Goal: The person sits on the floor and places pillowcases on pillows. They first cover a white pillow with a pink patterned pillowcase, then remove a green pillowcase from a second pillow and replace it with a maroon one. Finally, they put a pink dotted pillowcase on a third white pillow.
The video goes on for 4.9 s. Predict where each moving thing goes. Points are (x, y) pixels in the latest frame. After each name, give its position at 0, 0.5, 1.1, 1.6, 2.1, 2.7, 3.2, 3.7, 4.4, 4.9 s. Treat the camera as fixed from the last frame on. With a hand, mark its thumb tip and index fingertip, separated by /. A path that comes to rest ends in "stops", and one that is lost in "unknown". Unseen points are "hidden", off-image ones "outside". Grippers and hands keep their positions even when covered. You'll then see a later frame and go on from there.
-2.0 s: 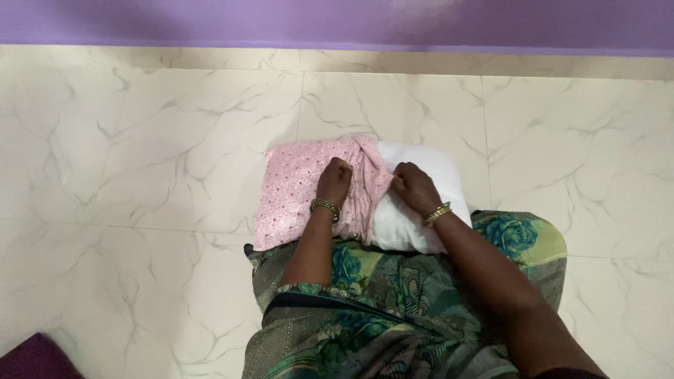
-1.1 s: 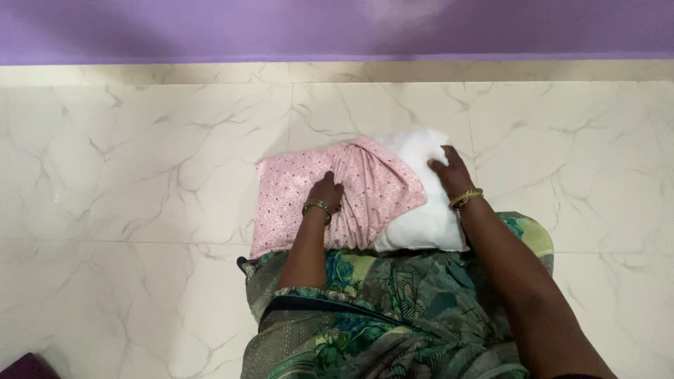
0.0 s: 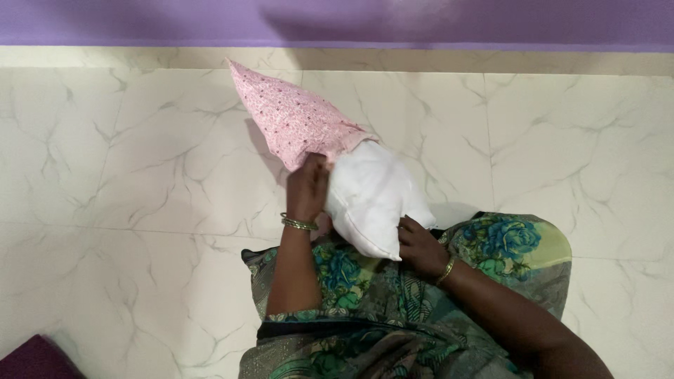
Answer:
pink dotted pillowcase: (295, 118) (277, 168) (289, 201) (316, 184) (266, 193) (280, 209) (327, 195) (362, 191) (354, 162) (353, 159)
white pillow: (373, 196) (376, 182) (379, 172) (402, 150) (394, 182) (479, 214) (552, 215) (504, 214) (468, 214) (475, 201)
left hand: (327, 167)/(324, 162) (472, 284)/(486, 275) (415, 236)/(415, 228) (429, 244)/(431, 222) (426, 223)/(425, 209) (352, 159)/(341, 153) (453, 170)/(453, 164) (557, 178)/(567, 164) (389, 237)/(379, 206) (390, 235)/(384, 204)
right hand: (393, 256)/(376, 242) (373, 212)/(367, 193) (419, 189)/(416, 183) (426, 168)/(435, 150) (447, 202)/(439, 185) (446, 218)/(435, 199) (436, 217)/(447, 177) (451, 186)/(446, 170) (452, 159)/(445, 158) (460, 147)/(455, 140)

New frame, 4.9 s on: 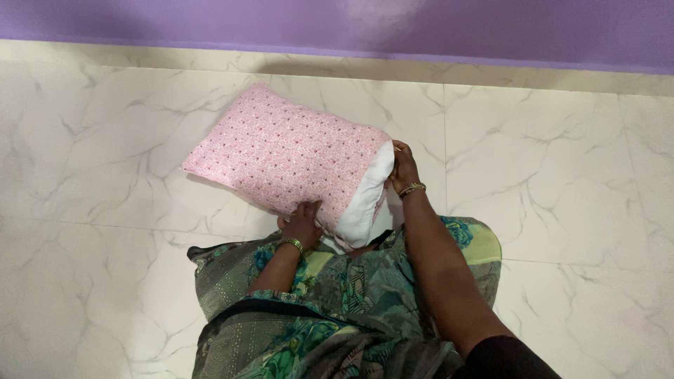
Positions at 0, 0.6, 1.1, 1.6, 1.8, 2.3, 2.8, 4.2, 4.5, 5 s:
pink dotted pillowcase: (290, 154) (292, 146) (292, 147) (290, 140) (286, 143) (285, 157) (251, 157) (322, 151) (319, 153) (323, 157)
white pillow: (364, 198) (365, 195) (366, 189) (372, 159) (363, 169) (376, 174) (337, 155) (362, 202) (363, 214) (347, 211)
left hand: (322, 230)/(319, 200) (319, 231)/(318, 201) (321, 224)/(321, 194) (328, 218)/(327, 212) (335, 215)/(324, 215) (329, 244)/(327, 240) (325, 225)/(322, 228) (301, 213)/(292, 198) (344, 231)/(350, 211) (325, 216)/(319, 216)
right hand: (395, 149)/(392, 142) (396, 138)/(392, 130) (390, 147)/(394, 137) (361, 202)/(378, 180) (354, 209)/(359, 194) (341, 232)/(339, 209) (323, 206)/(324, 185) (410, 200)/(409, 193) (387, 211)/(387, 204) (408, 188)/(409, 192)

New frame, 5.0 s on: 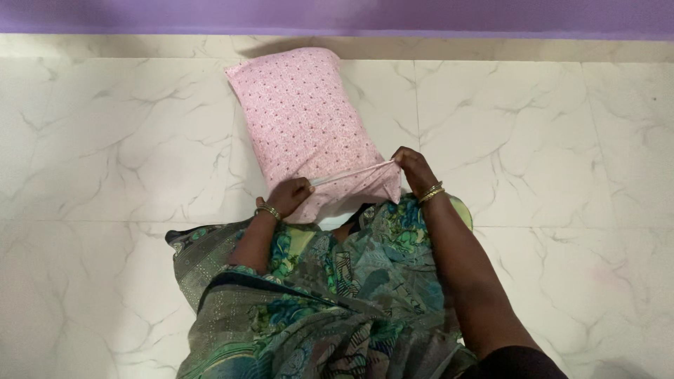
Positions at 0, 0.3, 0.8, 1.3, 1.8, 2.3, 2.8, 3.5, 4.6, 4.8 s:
white pillow: (335, 183) (325, 183) (309, 182) hidden hidden hidden hidden hidden hidden hidden
left hand: (313, 191)/(307, 192) (278, 200)/(279, 195) (283, 189)/(289, 174) (290, 190)/(287, 181) (292, 196)/(287, 185) (300, 207)/(297, 200) (301, 207)/(301, 200) (323, 192)/(319, 180) (333, 184)/(333, 179) (327, 195)/(327, 190)
right hand: (395, 157)/(395, 161) (370, 175)/(374, 172) (368, 180)/(371, 175) (369, 175)/(371, 166) (367, 172)/(365, 164) (371, 167)/(374, 157) (365, 167)/(370, 163) (375, 174)/(372, 168) (399, 149)/(392, 152) (376, 147)/(392, 133)

